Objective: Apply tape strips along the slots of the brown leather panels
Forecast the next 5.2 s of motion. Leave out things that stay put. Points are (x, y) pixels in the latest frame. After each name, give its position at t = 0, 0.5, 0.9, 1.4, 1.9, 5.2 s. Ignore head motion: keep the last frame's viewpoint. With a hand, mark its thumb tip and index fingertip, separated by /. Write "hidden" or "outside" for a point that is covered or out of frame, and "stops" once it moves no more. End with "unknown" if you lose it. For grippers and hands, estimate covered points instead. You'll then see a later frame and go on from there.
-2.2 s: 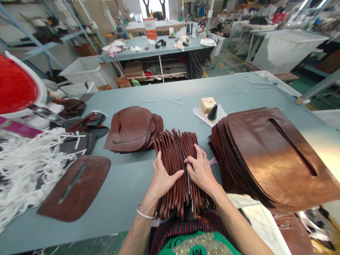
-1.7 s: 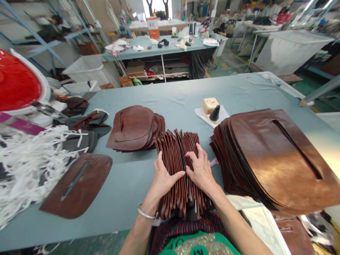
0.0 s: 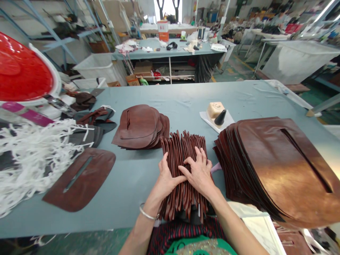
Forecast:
stack of small brown leather panels: (184, 174) (183, 174) (183, 174) (182, 174) (180, 175) (170, 174)
stack of large slotted brown leather panels: (282, 168) (282, 168) (282, 168) (282, 168) (282, 168) (289, 167)
right hand: (183, 166)/(186, 164) (185, 167)/(183, 164) (180, 168)/(183, 164) (175, 168)/(180, 162) (174, 170)/(182, 154) unknown

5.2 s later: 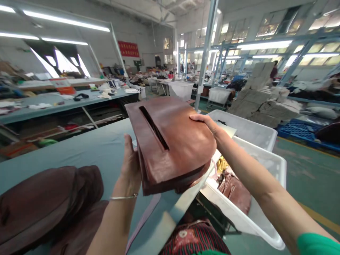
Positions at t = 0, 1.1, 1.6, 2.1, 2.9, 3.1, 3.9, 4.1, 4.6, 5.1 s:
stack of large slotted brown leather panels: (170, 145) hidden hidden (185, 151) stops
pink fabric strip: (146, 215) hidden hidden (188, 101) (154, 133) (155, 133) (157, 133) (158, 133) (161, 138) (160, 138)

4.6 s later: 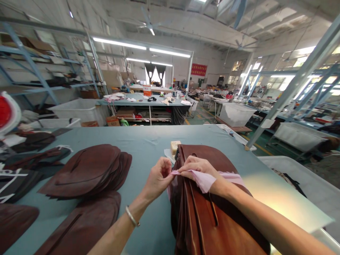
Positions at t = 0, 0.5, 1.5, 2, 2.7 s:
left hand: (177, 172)/(175, 168) (178, 173)/(180, 165) (163, 164)/(162, 161) (166, 164)/(163, 163) (169, 168)/(169, 169)
right hand: (182, 175)/(176, 175) (184, 175)/(177, 174) (215, 159)/(221, 179) (217, 152)/(222, 169) (215, 147)/(221, 165)

